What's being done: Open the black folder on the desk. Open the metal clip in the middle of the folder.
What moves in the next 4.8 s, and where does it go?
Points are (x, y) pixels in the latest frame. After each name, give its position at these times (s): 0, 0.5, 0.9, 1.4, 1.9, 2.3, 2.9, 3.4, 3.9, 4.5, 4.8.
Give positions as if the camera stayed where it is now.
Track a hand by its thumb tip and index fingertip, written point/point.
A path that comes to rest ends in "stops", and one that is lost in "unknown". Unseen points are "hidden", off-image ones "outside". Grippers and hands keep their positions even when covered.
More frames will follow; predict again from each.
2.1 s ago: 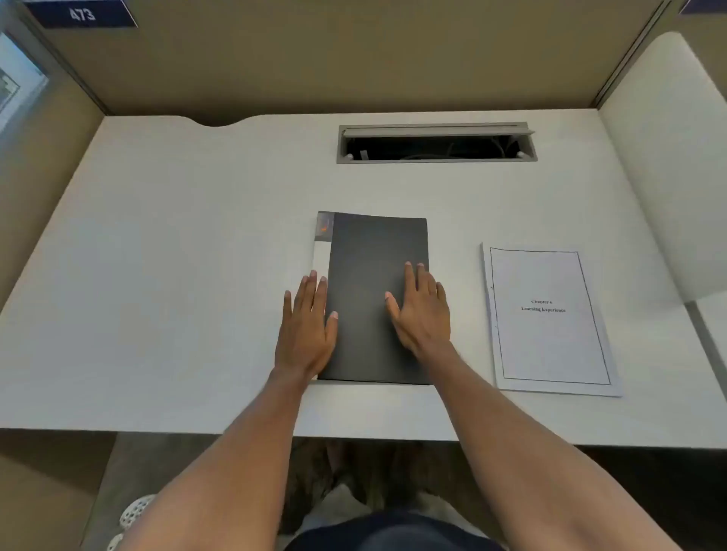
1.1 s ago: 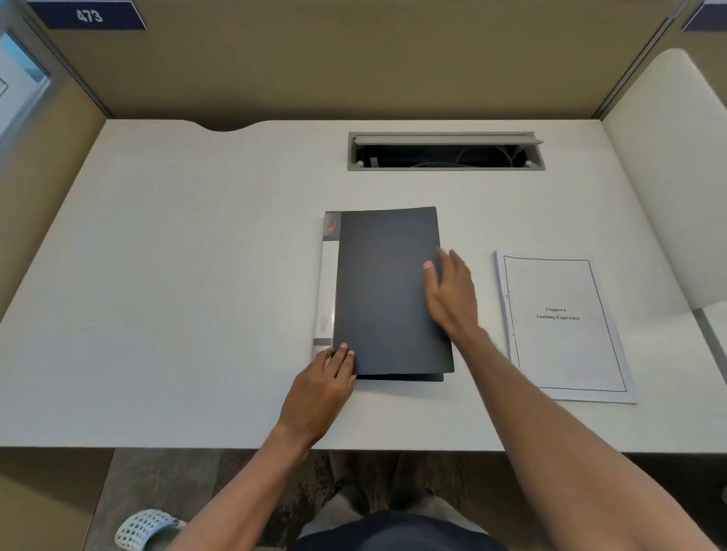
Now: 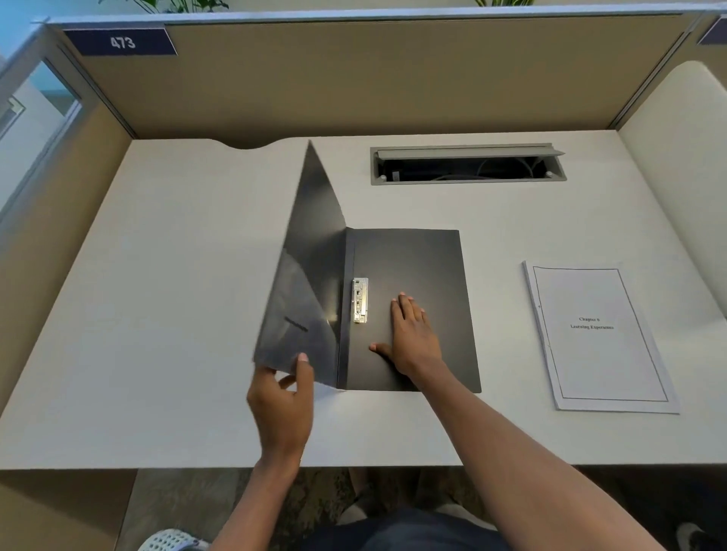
black folder: (354, 304) (343, 304) (341, 304) (345, 305) (345, 303) (345, 304) (344, 304) (343, 304) (342, 303) (337, 299) (336, 302)
left hand: (302, 358)/(286, 338) (233, 351)/(212, 318) (341, 335)/(312, 295) (368, 330)/(335, 287) (360, 326)/(334, 289) (364, 330)/(335, 289) (368, 332)/(334, 287) (369, 332)/(334, 286) (367, 329)/(332, 285) (357, 321)/(325, 282) (379, 299)/(356, 266)
right hand: (369, 341)/(397, 296) (369, 341)/(395, 294) (368, 342)/(394, 295) (364, 327)/(380, 291) (351, 311)/(379, 290) (356, 308)/(381, 286) (355, 277)/(361, 284) (362, 260)/(355, 265) (358, 262)/(354, 265) (367, 249)/(375, 233) (403, 258)/(418, 233)

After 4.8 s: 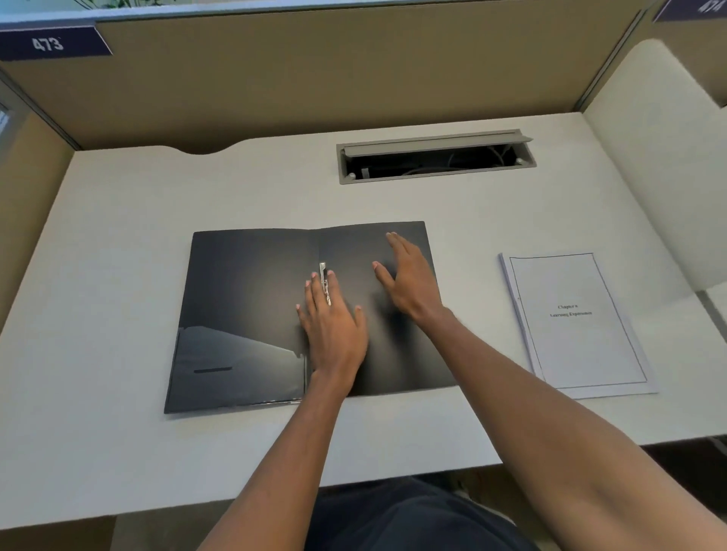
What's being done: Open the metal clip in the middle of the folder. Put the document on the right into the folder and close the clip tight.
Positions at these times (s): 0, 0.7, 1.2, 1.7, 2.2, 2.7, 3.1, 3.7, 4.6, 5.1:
white printed document: (574, 322) (574, 322) (574, 322) (573, 325) (572, 324) (516, 306) (431, 297) (396, 295) (384, 300) (382, 306)
left hand: (356, 307)/(329, 275) (521, 324)/(486, 301) (543, 336)/(506, 316) (549, 331)/(533, 337) (532, 339)/(538, 333) (463, 323)/(467, 317) (381, 317)/(376, 310) (328, 337)/(305, 281) (331, 335)/(309, 283) (307, 301)/(302, 271)
right hand: (378, 262)/(391, 234) (554, 298)/(570, 278) (610, 328)/(640, 319) (596, 340)/(630, 327) (598, 340)/(631, 327) (565, 301)/(581, 312) (476, 290)/(497, 306) (436, 288)/(430, 285) (423, 294)/(420, 290) (416, 294)/(433, 309)

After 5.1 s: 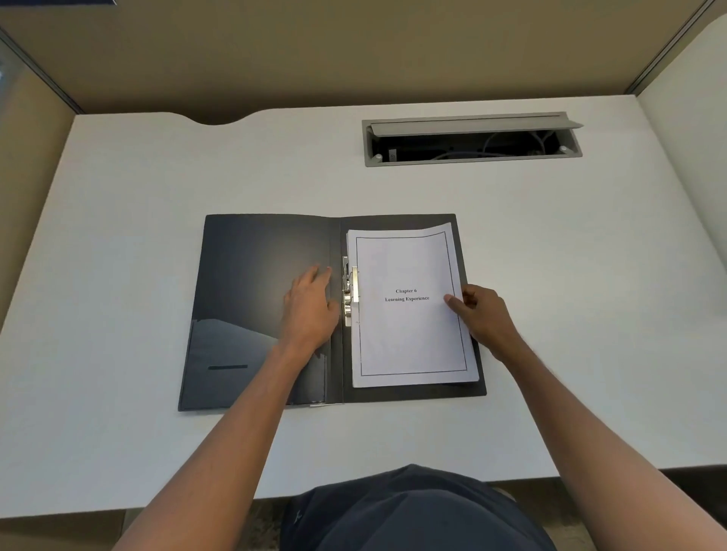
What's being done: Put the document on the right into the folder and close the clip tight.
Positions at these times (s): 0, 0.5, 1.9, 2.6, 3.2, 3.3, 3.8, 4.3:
left hand: (330, 298)/(325, 265) (352, 228)/(351, 231) (345, 232)/(351, 230) (346, 234)/(351, 233) (343, 236)/(350, 232) (343, 236)/(350, 232) (337, 252)/(338, 261) (341, 254)/(340, 264)
right hand: (447, 296)/(465, 314) (469, 289)/(469, 282) (467, 363)/(471, 343) (454, 339)/(470, 321) (439, 319)/(456, 284) stops

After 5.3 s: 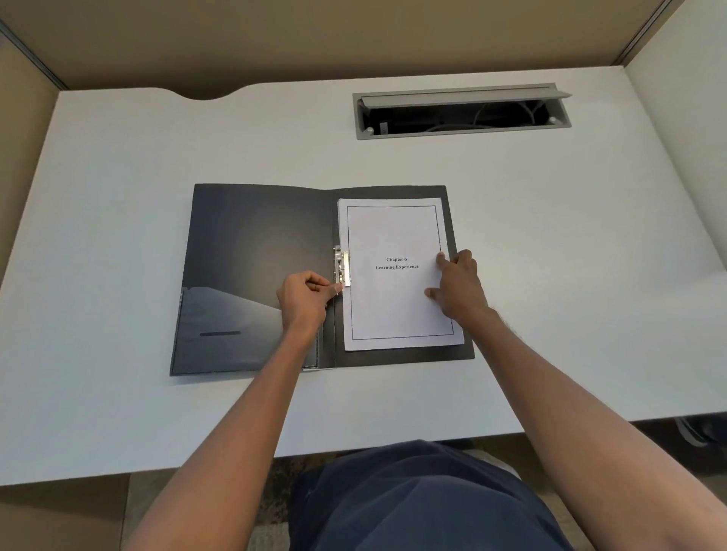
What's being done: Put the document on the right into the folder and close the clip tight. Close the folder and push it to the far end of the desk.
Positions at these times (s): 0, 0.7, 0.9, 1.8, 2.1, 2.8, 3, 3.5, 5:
black folder: (323, 276) (323, 276) (323, 276) (323, 276) (323, 276) (324, 277) (323, 277) (328, 277) (393, 285)
left hand: (341, 286)/(331, 289) (347, 287)/(329, 294) (346, 287)/(330, 294) (341, 291)/(330, 297) (332, 288)/(327, 292) (219, 274)/(190, 273) (194, 263)/(173, 272) (170, 177)/(209, 220) (408, 314)/(403, 264)
right hand: (429, 288)/(445, 254) (429, 288)/(445, 254) (429, 288)/(445, 253) (429, 288)/(442, 253) (426, 287)/(446, 253) (362, 328)/(369, 295) (364, 330)/(368, 298) (290, 261)/(305, 226) (431, 296)/(454, 267)

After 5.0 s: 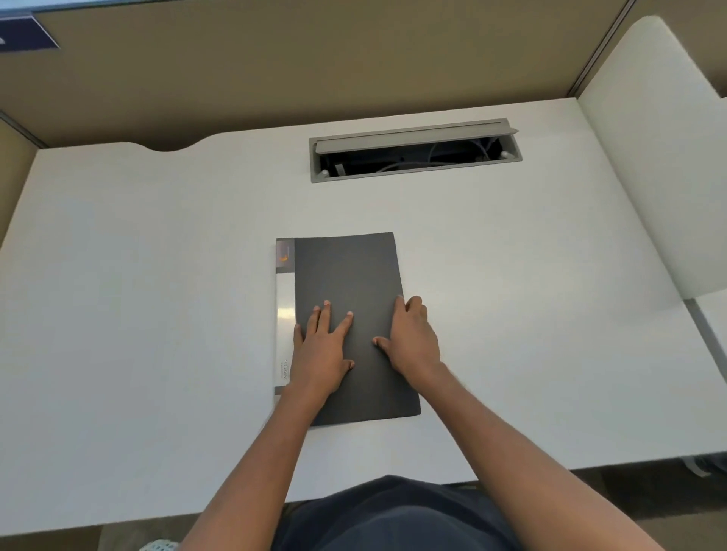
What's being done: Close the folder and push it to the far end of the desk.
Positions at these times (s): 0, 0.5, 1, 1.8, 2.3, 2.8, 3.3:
black folder: (344, 326) (345, 325) (344, 327) (266, 306) (240, 225) (254, 197) (250, 196)
left hand: (353, 358)/(348, 307) (302, 341)/(262, 313) (284, 343)/(279, 329) (204, 318)/(201, 305) (186, 230)/(184, 226) (204, 200)/(196, 199) (197, 202)/(196, 213)
right hand: (375, 339)/(399, 308) (377, 340)/(402, 299) (377, 342)/(397, 300) (303, 319)/(324, 288) (269, 234)/(290, 215) (281, 205)/(301, 194) (280, 205)/(298, 194)

